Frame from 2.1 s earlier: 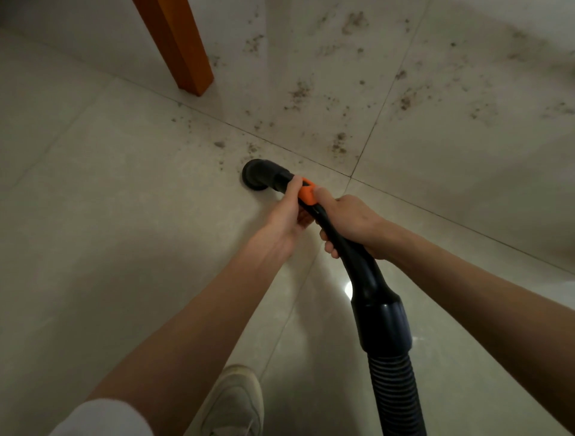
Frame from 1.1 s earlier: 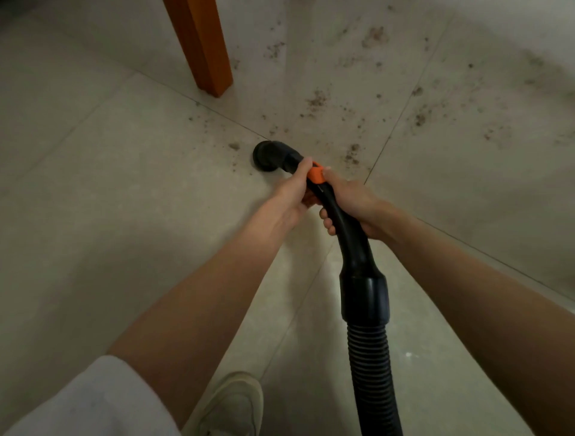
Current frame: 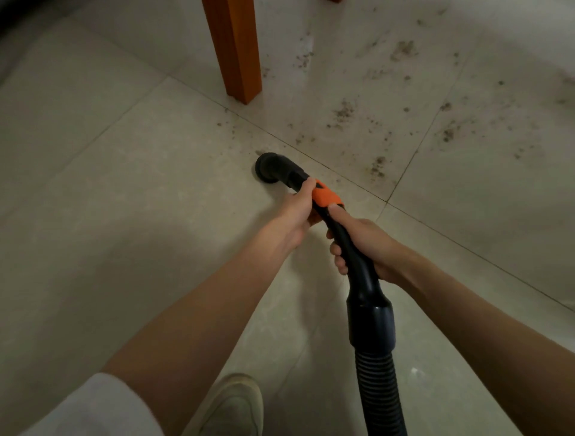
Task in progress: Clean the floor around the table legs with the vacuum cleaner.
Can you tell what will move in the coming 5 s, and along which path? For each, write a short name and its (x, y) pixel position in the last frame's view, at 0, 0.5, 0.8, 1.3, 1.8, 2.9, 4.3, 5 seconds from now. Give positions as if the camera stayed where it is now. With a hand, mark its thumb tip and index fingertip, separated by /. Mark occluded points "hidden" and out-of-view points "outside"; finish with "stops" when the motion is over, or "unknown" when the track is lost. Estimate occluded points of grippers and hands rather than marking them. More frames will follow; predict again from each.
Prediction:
black vacuum hose wand with orange collar and round nozzle: (354, 253) (355, 233) (350, 238) (325, 238) (319, 213) (316, 239) (287, 195) (265, 173)
left hand: (314, 180)/(321, 192) (329, 158)/(334, 173) (322, 161)/(328, 176) (289, 163)/(298, 180) (290, 137)/(297, 155) (273, 166)/(285, 180) (250, 123)/(260, 138) (230, 100)/(247, 118)
right hand: (323, 206)/(325, 238) (333, 183)/(333, 214) (329, 185)/(326, 213) (297, 188)/(299, 215) (295, 159)/(295, 185) (283, 187)/(286, 212) (255, 139)/(259, 166) (231, 119)/(249, 138)

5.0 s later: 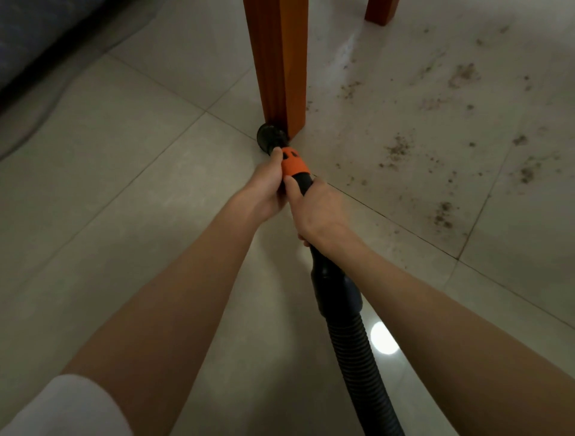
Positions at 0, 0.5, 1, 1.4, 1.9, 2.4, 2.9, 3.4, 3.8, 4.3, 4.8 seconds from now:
black vacuum hose wand with orange collar and round nozzle: (318, 232) (318, 233) (303, 248) (339, 275) (400, 381) outside outside (487, 417) (480, 384) (427, 318) (384, 261)
left hand: (279, 150)/(295, 166) (279, 149)/(293, 165) (261, 167)/(268, 179) (282, 193)/(295, 209) (322, 271)/(334, 277) (402, 299)/(421, 321) (470, 309)/(481, 330) (461, 284)/(449, 300) (449, 259)/(434, 271) (396, 209)/(402, 231) (361, 164)/(361, 182)
right hand: (283, 175)/(301, 194) (287, 174)/(299, 196) (268, 190)/(274, 218) (295, 217)/(300, 246) (357, 324)/(362, 349) (450, 372)/(423, 399) (527, 374)/(510, 421) (496, 330)/(478, 374) (487, 295)/(463, 334) (424, 229)/(403, 269) (378, 195)/(368, 231)

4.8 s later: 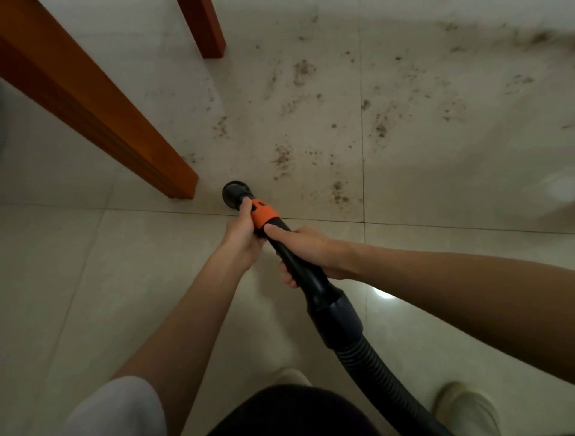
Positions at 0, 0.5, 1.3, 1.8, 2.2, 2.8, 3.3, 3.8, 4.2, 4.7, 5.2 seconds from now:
black vacuum hose wand with orange collar and round nozzle: (300, 265) (289, 242) (271, 230) (292, 229) (301, 272) (352, 295) (375, 309) (423, 328) (438, 327) (415, 320) (369, 289)
left hand: (248, 199)/(260, 208) (237, 177)/(251, 186) (226, 170)/(239, 177) (250, 159)/(262, 173) (254, 202)/(267, 207) (296, 216)/(308, 224) (325, 224)/(333, 238) (371, 233)/(375, 249) (390, 228)/(401, 244) (358, 230)/(368, 244) (318, 209)/(333, 221)
right hand: (262, 228)/(273, 255) (255, 201)/(267, 227) (239, 191)/(251, 215) (263, 184)/(271, 211) (270, 234)/(281, 257) (315, 236)/(321, 272) (344, 249)/(344, 282) (389, 253)/(387, 286) (405, 248)/(400, 280) (374, 248)/(376, 281) (332, 224)/(333, 256)

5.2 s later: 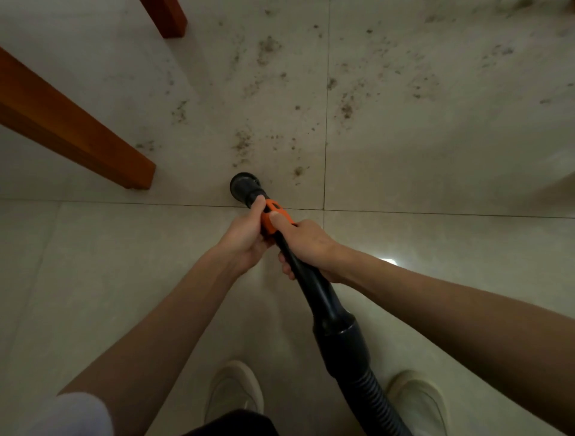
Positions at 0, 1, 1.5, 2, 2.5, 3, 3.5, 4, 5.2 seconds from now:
black vacuum hose wand with orange collar and round nozzle: (312, 280) (359, 279) (339, 269) (291, 260) (286, 248) (283, 223) (277, 224) (291, 232) (296, 238)
left hand: (263, 197)/(279, 210) (321, 186)/(335, 202) (299, 178)/(314, 194) (239, 181)/(259, 196) (239, 170)/(255, 183) (240, 148)/(257, 161) (243, 148)/(258, 160) (260, 151)/(275, 167) (266, 155)/(278, 168)
right hand: (269, 213)/(272, 247) (325, 204)/(323, 237) (300, 197)/(302, 228) (246, 196)/(251, 226) (243, 184)/(249, 215) (245, 160)/(249, 190) (245, 162)/(247, 190) (263, 166)/(262, 195) (267, 169)/(267, 200)

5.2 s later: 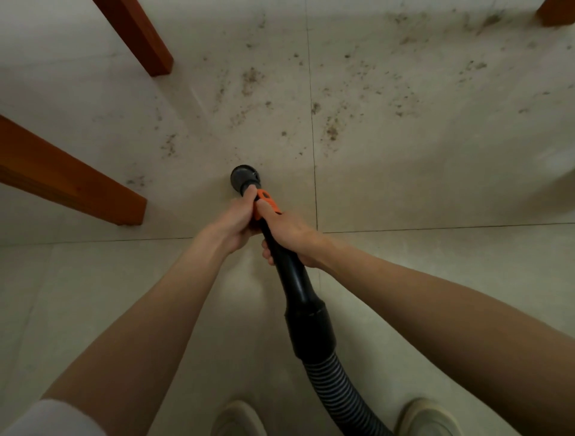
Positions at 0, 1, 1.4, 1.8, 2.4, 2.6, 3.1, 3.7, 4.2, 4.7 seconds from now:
black vacuum hose wand with orange collar and round nozzle: (290, 267) (341, 265) (358, 250) (373, 226) (363, 226) (379, 221) (382, 216) (375, 212) (389, 205) (367, 187)
left hand: (254, 185)/(267, 197) (329, 176)/(338, 193) (348, 163)/(355, 182) (362, 146)/(368, 166) (345, 146)/(360, 166) (366, 138)/(374, 159) (361, 142)/(365, 161) (354, 141)/(354, 160) (359, 140)/(361, 159) (352, 127)/(348, 149)
right hand: (255, 201)/(258, 231) (326, 192)/(313, 222) (348, 180)/(330, 209) (363, 157)/(343, 190) (356, 167)/(344, 203) (376, 163)/(359, 196) (368, 158)/(358, 193) (355, 171)/(354, 200) (363, 164)/(362, 194) (343, 147)/(343, 179)

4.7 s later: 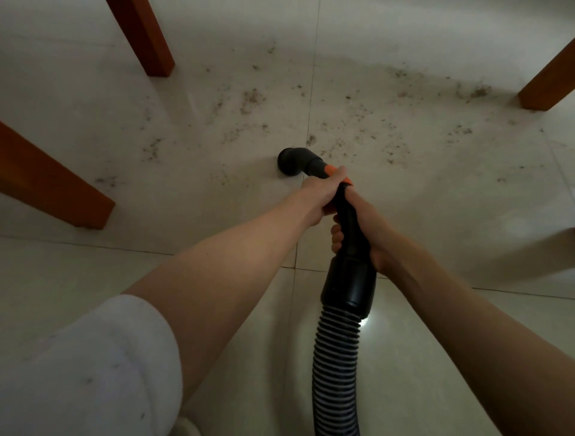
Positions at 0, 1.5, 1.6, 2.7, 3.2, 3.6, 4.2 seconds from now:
black vacuum hose wand with orange collar and round nozzle: (353, 232) (326, 240) (330, 242) (309, 232) (299, 229) (287, 220) (249, 210)
left hand: (347, 169)/(339, 188) (307, 179)/(313, 193) (308, 183)/(313, 195) (283, 168)/(287, 187) (271, 168)/(279, 186) (268, 155)/(273, 175) (224, 154)/(227, 169)
right hand: (336, 189)/(331, 221) (302, 197)/(301, 230) (303, 200)/(305, 234) (278, 193)/(282, 222) (265, 190)/(270, 220) (260, 178)/(262, 211) (222, 185)/(225, 217)

